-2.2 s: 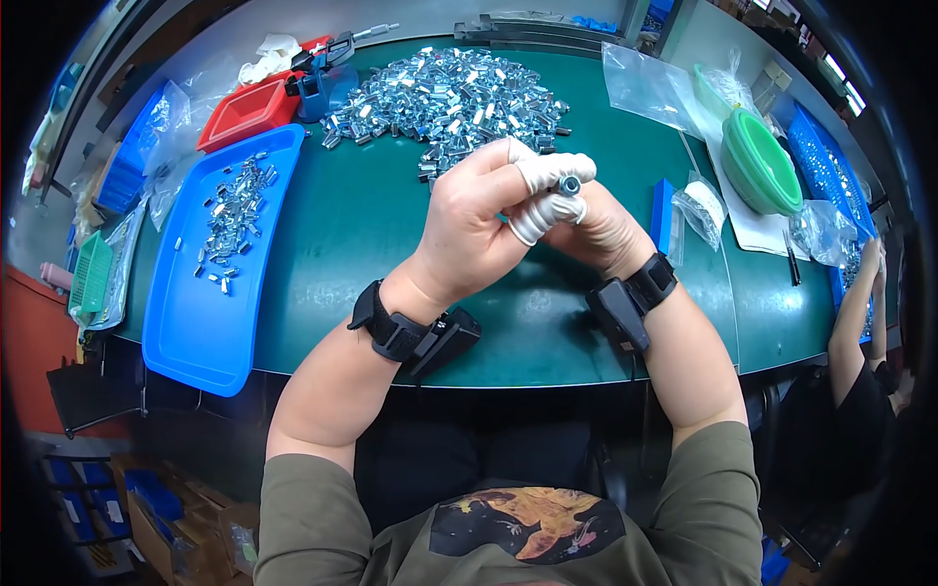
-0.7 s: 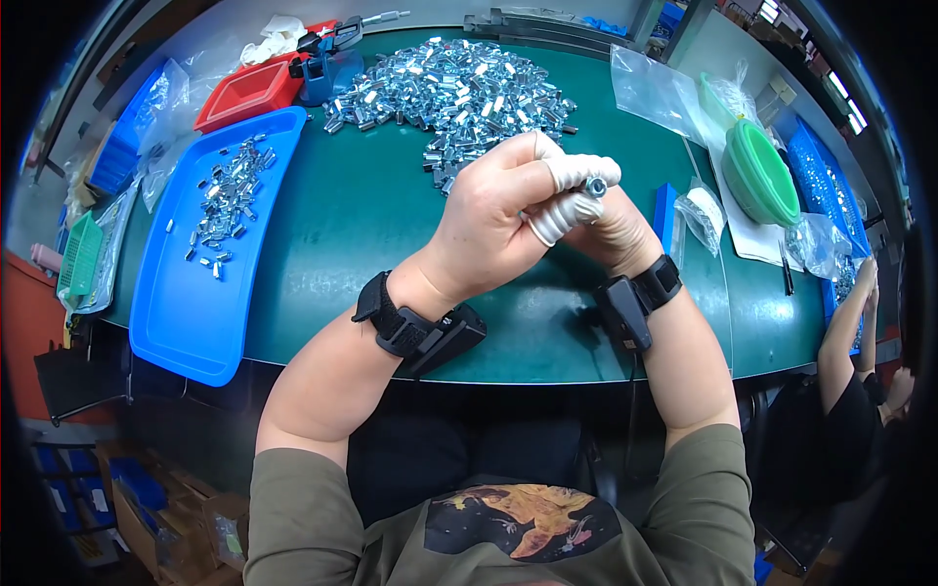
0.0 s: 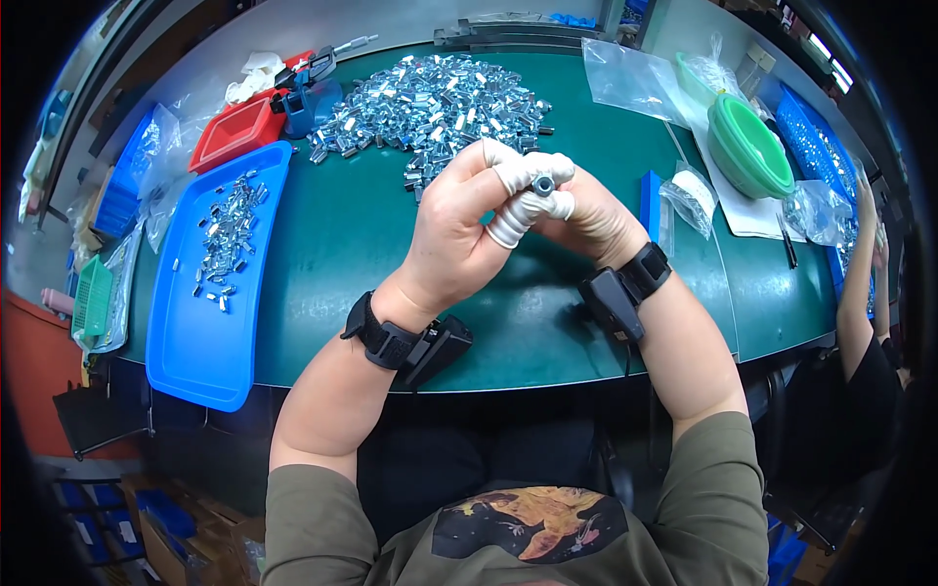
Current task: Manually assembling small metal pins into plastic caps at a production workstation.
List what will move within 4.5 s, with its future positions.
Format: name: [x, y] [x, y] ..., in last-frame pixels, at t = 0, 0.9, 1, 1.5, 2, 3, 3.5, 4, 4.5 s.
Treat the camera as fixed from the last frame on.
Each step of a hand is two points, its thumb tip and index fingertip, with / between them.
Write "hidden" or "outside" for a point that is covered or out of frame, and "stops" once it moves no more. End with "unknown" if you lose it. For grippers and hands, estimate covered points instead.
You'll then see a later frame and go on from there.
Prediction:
small silver metal sleeve: [544, 183] [531, 169] [531, 169] [533, 167] [529, 169] [526, 171] [528, 178] [509, 157] [465, 145]
left hand: [544, 202]/[558, 166] [534, 187]/[541, 154] [534, 189]/[539, 154] [540, 192]/[533, 154] [526, 192]/[521, 158] [530, 194]/[516, 167] [532, 200]/[519, 171] [517, 176]/[503, 155] [452, 134]/[468, 151]
right hand: [542, 198]/[508, 174] [525, 197]/[500, 191] [525, 196]/[499, 191] [524, 194]/[497, 194] [524, 203]/[489, 192] unknown

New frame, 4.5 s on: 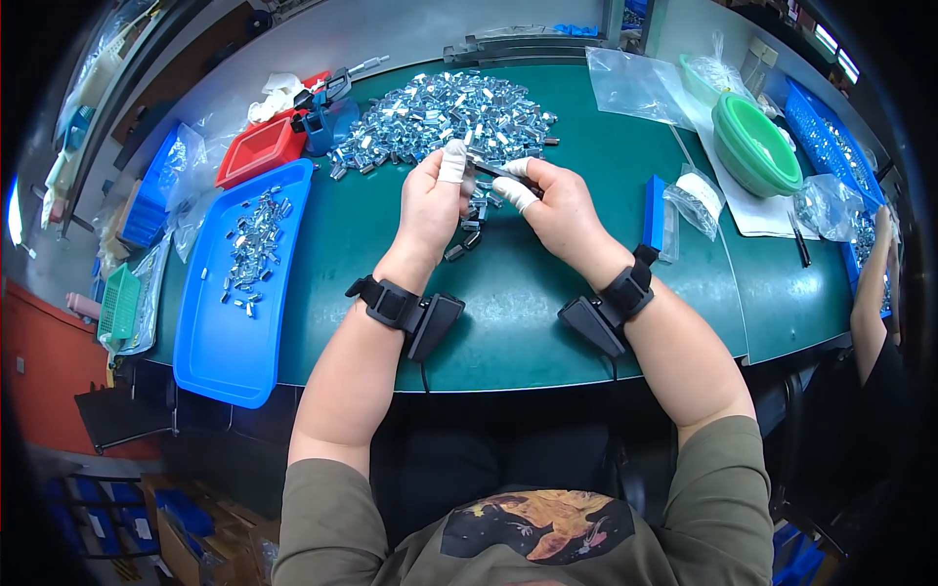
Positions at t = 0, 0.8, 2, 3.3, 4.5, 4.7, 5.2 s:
black rod-shaped hand tool: [506, 176] [495, 174] [518, 155] [503, 168] [510, 163] [510, 159] [508, 168]
small silver metal sleeve: [472, 160] [471, 153] [489, 138] [479, 157] hidden hidden hidden
left hand: [459, 149]/[476, 165] [465, 147]/[484, 151] [431, 130]/[466, 125] [469, 146]/[471, 140] [434, 165]/[430, 166] [447, 148]/[451, 141] [474, 162]/[478, 142]
right hand: [501, 184]/[501, 178] [510, 173]/[496, 198] [525, 166]/[516, 163] [519, 167]/[509, 172] [517, 173]/[515, 173] [519, 170]/[518, 160] [518, 182]/[517, 179]

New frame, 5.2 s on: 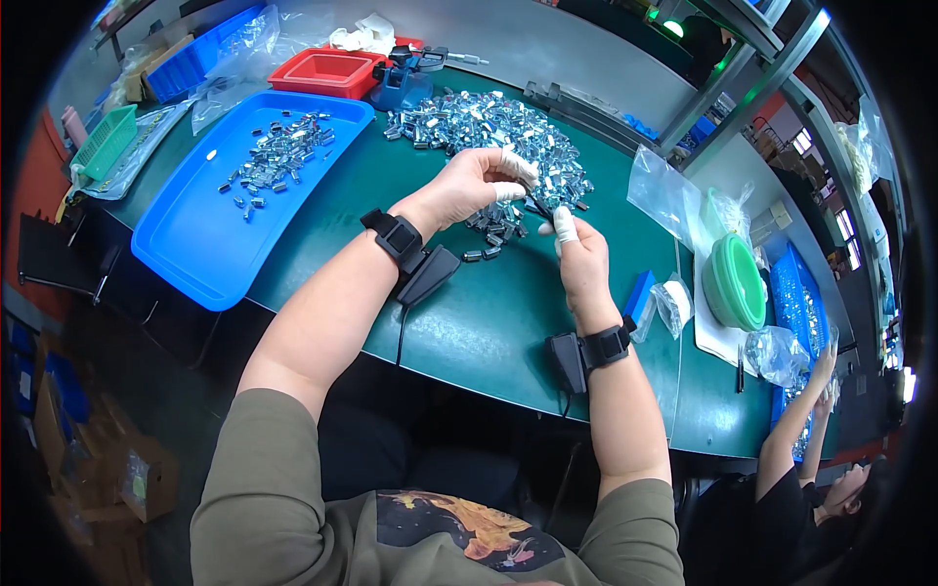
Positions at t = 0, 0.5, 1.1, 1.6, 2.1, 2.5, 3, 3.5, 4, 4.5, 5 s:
small silver metal sleeve: [523, 183] [520, 183] [520, 179] [521, 180] [524, 184] [530, 182] [528, 181] [529, 183] [531, 190] [533, 196] [543, 201]
left hand: [524, 190]/[535, 176] [522, 193]/[536, 168] [519, 186]/[529, 164] [524, 188]/[533, 167] [523, 184]/[529, 164] [526, 183]/[530, 163] [527, 183]/[527, 166] [531, 181]/[527, 171] [531, 178]/[525, 207] [539, 176]/[531, 202] [540, 174]/[529, 209]

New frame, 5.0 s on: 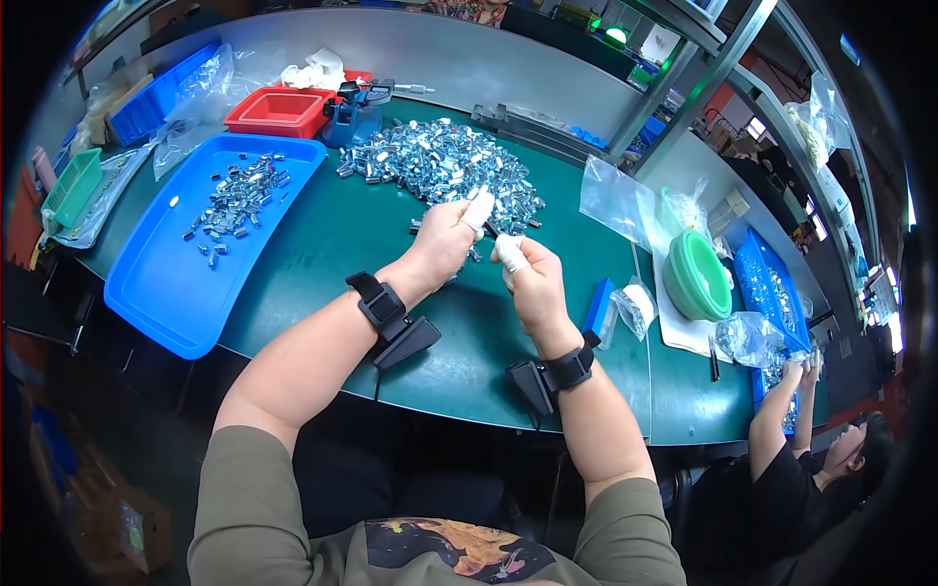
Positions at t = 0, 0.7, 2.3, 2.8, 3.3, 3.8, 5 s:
small silver metal sleeve: [493, 226] [509, 233] [502, 234] [507, 247] [506, 253] [500, 242] [479, 217]
left hand: [488, 199]/[481, 234] [526, 247]/[524, 227] [523, 254]/[521, 230] [528, 265]/[529, 235] [524, 272]/[528, 242] [520, 261]/[523, 234] [473, 207]/[471, 225]
right hand: [502, 241]/[494, 260] [511, 257]/[491, 251] [502, 262]/[483, 254] [499, 258]/[489, 247] [496, 265]/[488, 247] [493, 262]/[485, 251] [494, 231]/[476, 252]

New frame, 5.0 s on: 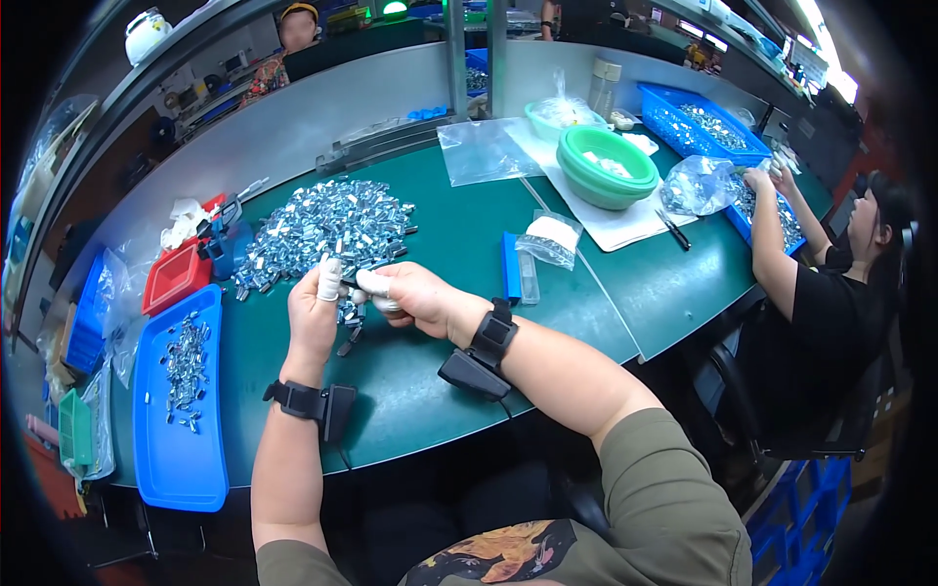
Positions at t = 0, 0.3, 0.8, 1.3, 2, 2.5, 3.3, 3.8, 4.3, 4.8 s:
black rod-shaped hand tool: [352, 286] [366, 283] [349, 281] [348, 276] [354, 278] [369, 261] [369, 260] [365, 260] [377, 272] [371, 257]
small silver metal sleeve: [336, 272] [332, 269] [334, 271] [335, 270] [337, 276] [349, 259] [342, 256] [338, 254] [340, 255] [307, 248]
left hand: [331, 265]/[345, 277] [318, 257]/[343, 250] [321, 266]/[336, 254] [321, 260]/[340, 249] [316, 258]/[340, 251] [322, 250]/[337, 242] [310, 253]/[330, 240] [315, 252]/[332, 241] [335, 254]/[340, 244] [300, 249]/[306, 246]
right hand: [360, 273]/[359, 299] [368, 265]/[359, 293] [356, 278]/[350, 300] [359, 276]/[353, 293] [358, 283]/[351, 284] [376, 269]/[370, 260] [379, 267]/[375, 255] [382, 265]/[378, 252] [378, 271]/[374, 267] [378, 267]/[378, 261]

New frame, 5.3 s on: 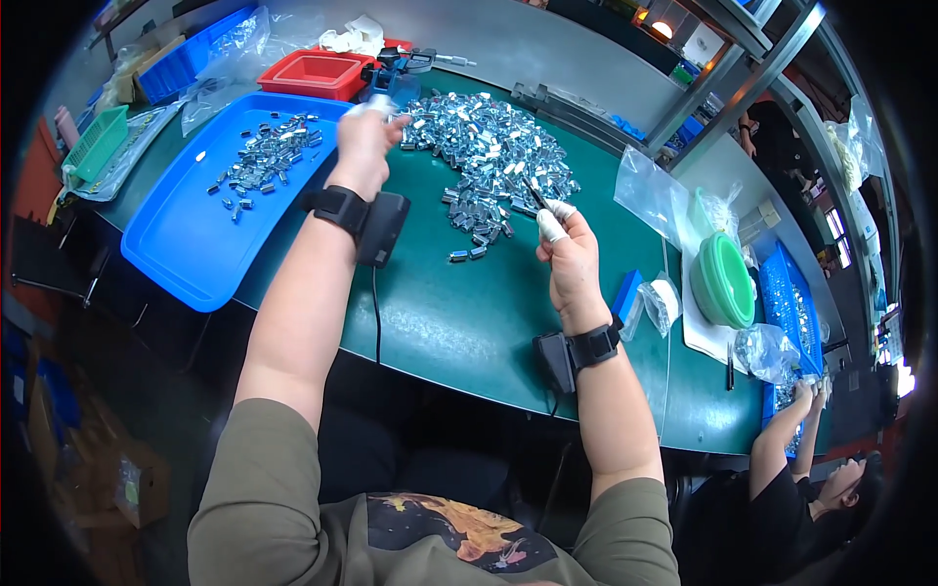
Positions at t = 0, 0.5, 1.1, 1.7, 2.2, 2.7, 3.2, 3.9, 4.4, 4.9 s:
left hand: [384, 102]/[388, 102] [463, 190]/[456, 182] [509, 193]/[524, 179] [503, 189]/[516, 172] [508, 191]/[521, 177] [513, 191]/[523, 179] [514, 189]/[523, 177] [515, 192]/[523, 181] [511, 190]/[517, 185] [511, 192]/[516, 186]
right hand: [541, 215]/[542, 205] [539, 214]/[544, 201] [537, 218]/[539, 211] [570, 195]/[533, 207] [540, 216]/[533, 219] [537, 218]/[528, 228] [545, 214]/[536, 228] [539, 217]/[530, 230] [541, 213]/[528, 229] [529, 215]/[524, 223]

